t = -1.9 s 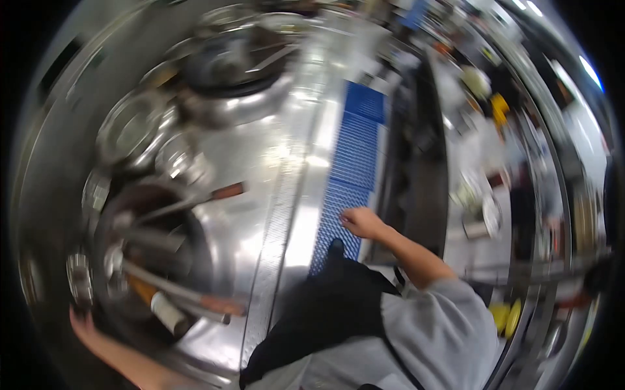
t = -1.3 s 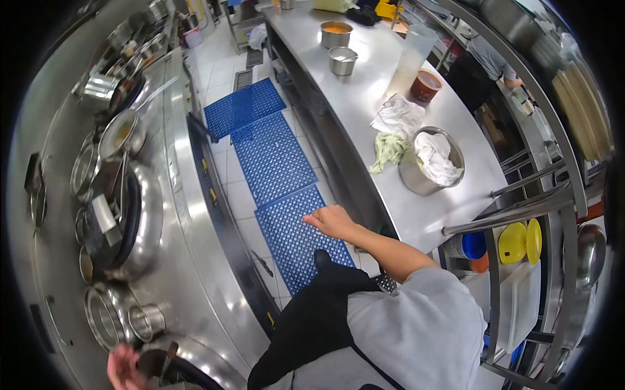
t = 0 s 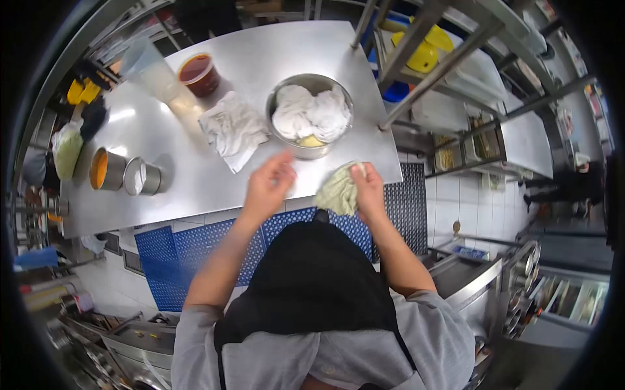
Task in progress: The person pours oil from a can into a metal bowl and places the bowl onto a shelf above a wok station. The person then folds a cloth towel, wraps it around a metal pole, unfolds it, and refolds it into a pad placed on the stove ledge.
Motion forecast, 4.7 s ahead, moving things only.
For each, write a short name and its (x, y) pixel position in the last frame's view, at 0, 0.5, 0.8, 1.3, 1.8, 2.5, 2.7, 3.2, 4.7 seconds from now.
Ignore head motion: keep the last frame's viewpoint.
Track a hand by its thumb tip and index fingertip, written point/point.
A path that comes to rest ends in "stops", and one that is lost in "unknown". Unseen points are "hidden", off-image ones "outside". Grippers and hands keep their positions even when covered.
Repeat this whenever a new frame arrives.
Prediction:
light green rag: (339, 190) (345, 163) (319, 164) (360, 162) (247, 221) hidden hidden hidden hidden
steel pot holding towels: (310, 117) (310, 115) (332, 102) (330, 107) (330, 107) (330, 107) (333, 100) (316, 68) (316, 68)
white towel: (234, 130) (234, 130) (234, 130) (246, 129) (272, 119) (268, 134) (252, 157) (250, 155) (262, 164)
crumpled white towel: (329, 114) (330, 112) (344, 103) (347, 103) (350, 102) (350, 102) (350, 100) (331, 60) (331, 60)
left hand: (294, 177)/(288, 151) (297, 146)/(284, 128) (310, 129)/(301, 108) (258, 129)/(257, 107) (279, 121)/(279, 103) (271, 138)/(280, 128) (253, 163)/(262, 149) (234, 142)/(228, 127) (228, 177)/(229, 162)
right hand: (353, 167)/(350, 169) (330, 176)/(333, 166) (304, 178)/(307, 158) (337, 175)/(339, 161) (255, 215)/(255, 213) (349, 155)/(356, 152) (350, 114)/(358, 111) (329, 88)/(332, 89) (303, 176)/(303, 171)

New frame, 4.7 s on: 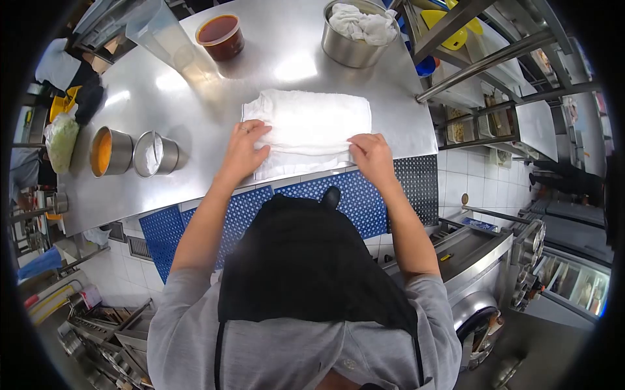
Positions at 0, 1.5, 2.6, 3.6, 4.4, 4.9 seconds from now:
white towel: (308, 132) (308, 131) (312, 129) (298, 166) (314, 133) (351, 173)
left hand: (268, 146)/(268, 129) (245, 179)/(251, 191) (261, 176)/(257, 158) (207, 109)/(216, 94) (136, 66)/(152, 43) (151, 88)/(152, 77)
right hand: (355, 145)/(354, 139) (335, 188)/(335, 185) (350, 167)/(356, 168) (411, 144)/(399, 123) (453, 102)/(451, 93) (498, 109)/(495, 101)

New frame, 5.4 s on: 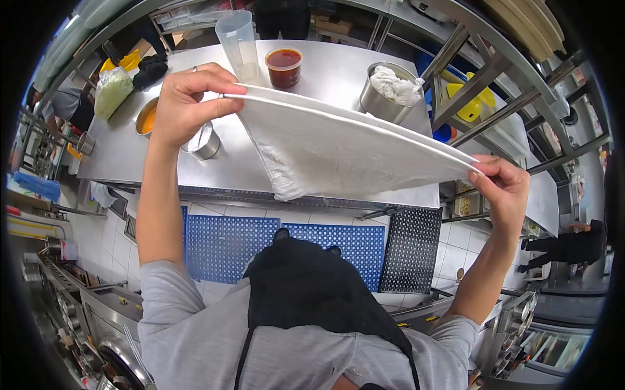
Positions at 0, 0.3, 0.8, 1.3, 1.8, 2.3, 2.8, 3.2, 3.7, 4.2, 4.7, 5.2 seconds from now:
white towel: (342, 146) (346, 162) (328, 78) (322, 158) (321, 161) (321, 155) (323, 158) (319, 155) (319, 152) (321, 157) (321, 161) (316, 161)
left hand: (237, 109)/(241, 91) (234, 131)/(231, 116) (230, 32)/(235, 23) (264, 207)/(268, 202) (268, 129)/(264, 125) (269, 106)/(268, 102) (303, 121)/(298, 103) (298, 114)/(287, 95) (264, 191)/(263, 198) (263, 195)/(256, 193) (261, 195)/(259, 192) (260, 202)/(260, 197)
right hand: (472, 175)/(474, 169) (462, 183)/(467, 179) (437, 80)/(438, 72) (379, 212)/(375, 206) (370, 138)/(371, 138) (371, 119)/(374, 118) (344, 133)/(354, 118) (349, 132)/(358, 115) (365, 205)/(361, 210) (364, 202)/(367, 204) (373, 202)/(379, 202) (367, 211)/(371, 209)

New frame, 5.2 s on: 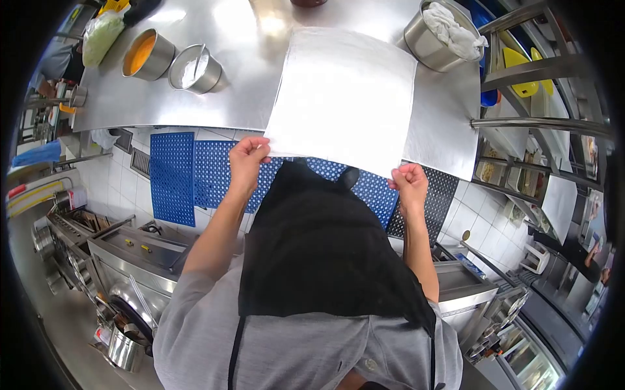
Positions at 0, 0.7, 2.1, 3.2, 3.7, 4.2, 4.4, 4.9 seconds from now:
white towel: (342, 100) (353, 80) (350, 81) (351, 80) (352, 78) (351, 78) (349, 80) (346, 80)
left hand: (267, 146)/(267, 140) (282, 90)/(280, 84) (286, 84)/(278, 84) (291, 82)/(290, 74) (297, 75)/(293, 59) (319, 109)/(313, 78) (295, 85)/(292, 65) (299, 36)/(296, 31)
right hand: (395, 170)/(399, 168) (420, 117)/(418, 117) (408, 105)/(417, 109) (412, 104)/(418, 102) (406, 100)/(415, 96) (379, 115)/(395, 91) (402, 106)/(410, 91) (410, 66)/(415, 59)

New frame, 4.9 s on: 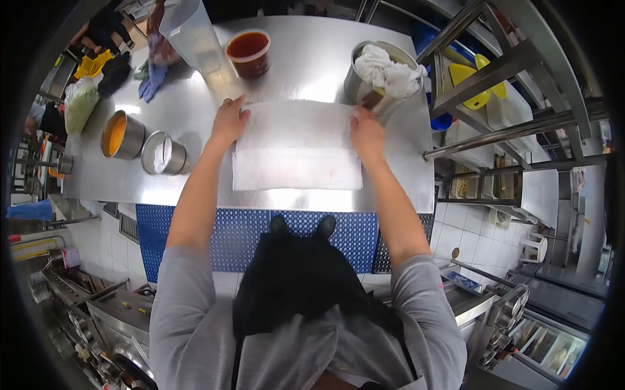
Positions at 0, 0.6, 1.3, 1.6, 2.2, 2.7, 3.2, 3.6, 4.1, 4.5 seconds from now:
white towel: (297, 145) (295, 146) (292, 171) (294, 172) (300, 165) (315, 174) (371, 192) (474, 234) (477, 301) (478, 318)
left hand: (247, 113)/(244, 107) (242, 111)/(242, 104) (224, 177)/(227, 173) (231, 196)/(233, 191) (278, 166)/(267, 137) (345, 166)/(364, 115) (395, 181)/(402, 170) (514, 250)/(516, 240) (509, 281)/(507, 279) (498, 306)/(497, 305)
right hand: (351, 120)/(356, 111) (345, 108)/(345, 104) (362, 181)/(357, 175) (362, 195)/(359, 189) (327, 159)/(344, 136) (357, 157)/(362, 145) (363, 217)/(375, 165) (423, 257)/(427, 242) (449, 329)/(447, 324) (455, 336)/(452, 333)

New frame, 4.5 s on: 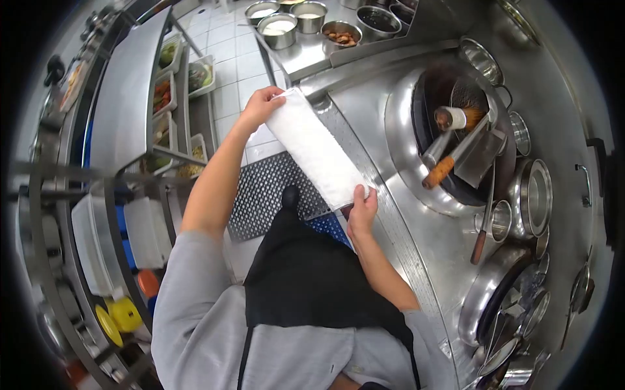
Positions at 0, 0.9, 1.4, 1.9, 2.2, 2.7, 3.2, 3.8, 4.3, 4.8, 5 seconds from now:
white towel: (316, 148) (309, 120) (310, 132) (310, 137) stops
crumpled white towel: (184, 385) (184, 385) (184, 385) (184, 385) (184, 385) (183, 389) outside outside outside outside outside
left hand: (283, 100)/(283, 97) (307, 105)/(308, 80) (321, 171)/(311, 165) (306, 213)/(303, 208) (252, 324)/(248, 319) outside outside outside outside outside outside
right hand: (360, 185)/(358, 182) (308, 160)/(321, 133) (340, 156)/(348, 147) (337, 179)/(348, 162) (301, 266)/(298, 260) outside outside outside outside outside (195, 378)/(192, 369)

